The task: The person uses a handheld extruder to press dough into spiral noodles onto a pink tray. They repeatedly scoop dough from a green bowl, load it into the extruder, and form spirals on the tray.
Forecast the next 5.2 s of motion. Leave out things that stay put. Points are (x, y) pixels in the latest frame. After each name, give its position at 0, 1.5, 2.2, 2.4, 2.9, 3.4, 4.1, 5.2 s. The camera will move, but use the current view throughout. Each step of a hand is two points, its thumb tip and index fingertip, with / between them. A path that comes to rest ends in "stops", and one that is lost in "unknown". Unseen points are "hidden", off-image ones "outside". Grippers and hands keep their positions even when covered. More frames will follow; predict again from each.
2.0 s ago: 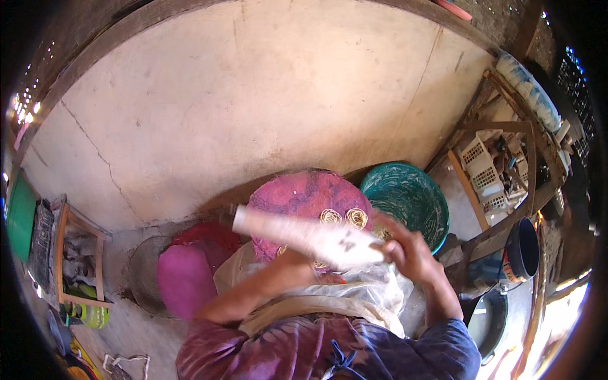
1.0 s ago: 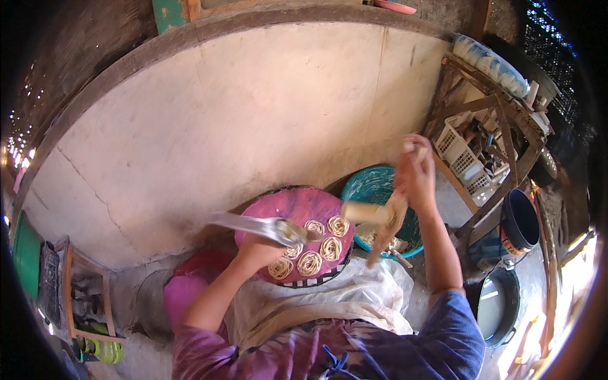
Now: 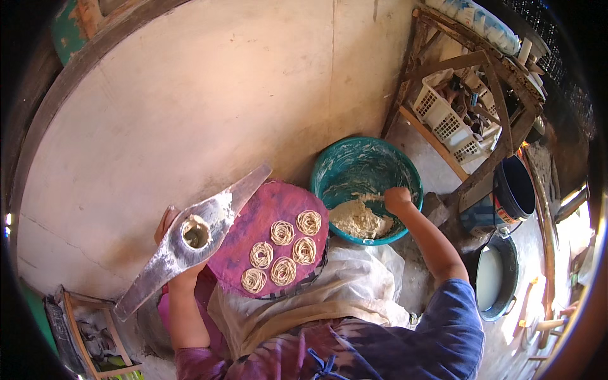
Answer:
metal extruder barrel with winged handles: (197, 234) (233, 236) (170, 239) (164, 235) (140, 236) (151, 245) (159, 221) (222, 268)
wooden T-shaped plunger: hidden (166, 268) (161, 296) (146, 295) (180, 279) (157, 294) (156, 283) (279, 220)
dough-covered wooden spatula: (371, 198) (268, 233) (166, 256) (149, 244) (123, 250) (128, 252) (185, 244) (358, 256)
scoop of dough: (351, 209) (242, 235) (166, 236) (164, 226) (132, 234) (154, 235) (166, 214) hidden
left hand: (213, 231)/(189, 217) (241, 237)/(224, 229) (179, 236)/(171, 231) (173, 228)/(162, 225) (151, 230)/(144, 226) (166, 237)/(157, 232) (172, 219)/(161, 211) (227, 274)/(216, 255)
right hand: (390, 204)/(391, 202) (321, 237)/(301, 224) (228, 235)/(202, 222) (188, 226)/(174, 216) (178, 209)/(162, 202) (187, 213)/(164, 209) (243, 252)/(233, 242) (311, 240)/(292, 211)

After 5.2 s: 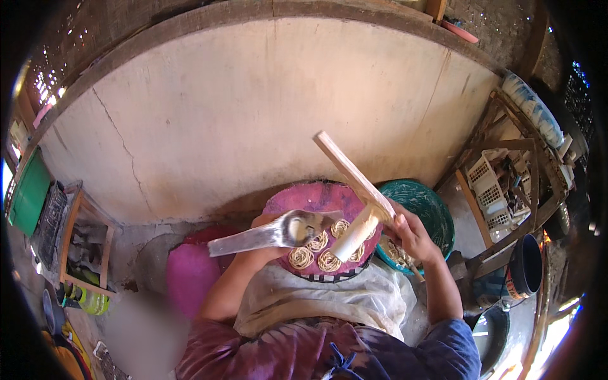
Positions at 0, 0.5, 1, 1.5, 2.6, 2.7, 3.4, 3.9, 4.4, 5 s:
metal extruder barrel with winged handles: (295, 229) (295, 230) (309, 246) (217, 236) (199, 252) (199, 253) (293, 286) (302, 239) (282, 217) (286, 227)
wooden T-shaped plunger: (372, 201) (347, 189) (320, 214) (204, 207) (186, 227) (185, 226) (308, 267) (339, 205) (284, 201) (288, 211)
left hand: (296, 235)/(294, 217) (315, 244)/(311, 221) (324, 263)/(327, 242) (239, 236)/(235, 237) (219, 252)/(215, 252) (220, 252)/(215, 253) (302, 291)/(308, 261) (236, 141)/(289, 132) (222, 175)/(233, 173) (225, 178)/(237, 179)
right hand: (395, 219)/(379, 202) (367, 221)/(371, 179) (346, 243)/(346, 201) (335, 255)/(334, 249) (367, 239)/(363, 236) (389, 231)/(383, 228) (386, 252)/(375, 242) (380, 232)/(330, 272) (306, 212)/(303, 220) (317, 218)/(318, 239)

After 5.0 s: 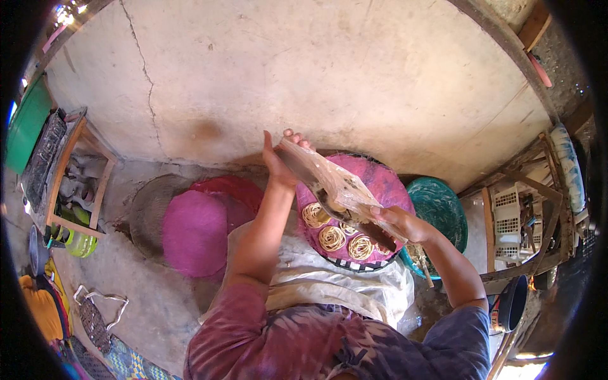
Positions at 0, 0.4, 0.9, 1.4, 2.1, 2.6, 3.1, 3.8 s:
metal extruder barrel with winged handles: (333, 205) (338, 210) (341, 197) (346, 182) (358, 195) (358, 192) (371, 180) (382, 193)
wooden T-shaped plunger: (339, 188) (339, 188) (339, 174) (352, 166) (361, 176) (353, 167) (377, 165) (386, 177)
left hand: (267, 129)/(284, 135) (267, 139)/(277, 142) (255, 112)/(269, 121) (285, 114)/(306, 120) (297, 121)/(307, 130) (283, 112)/(292, 122) (321, 113)/(335, 123) (331, 123)/(340, 133)
right hand: (373, 205)/(362, 225) (371, 190)/(337, 206) (364, 190)/(348, 201) (382, 175)/(368, 191) (399, 177)/(370, 199) (369, 184)/(355, 189) (399, 180)/(394, 195) (414, 184)/(401, 199)

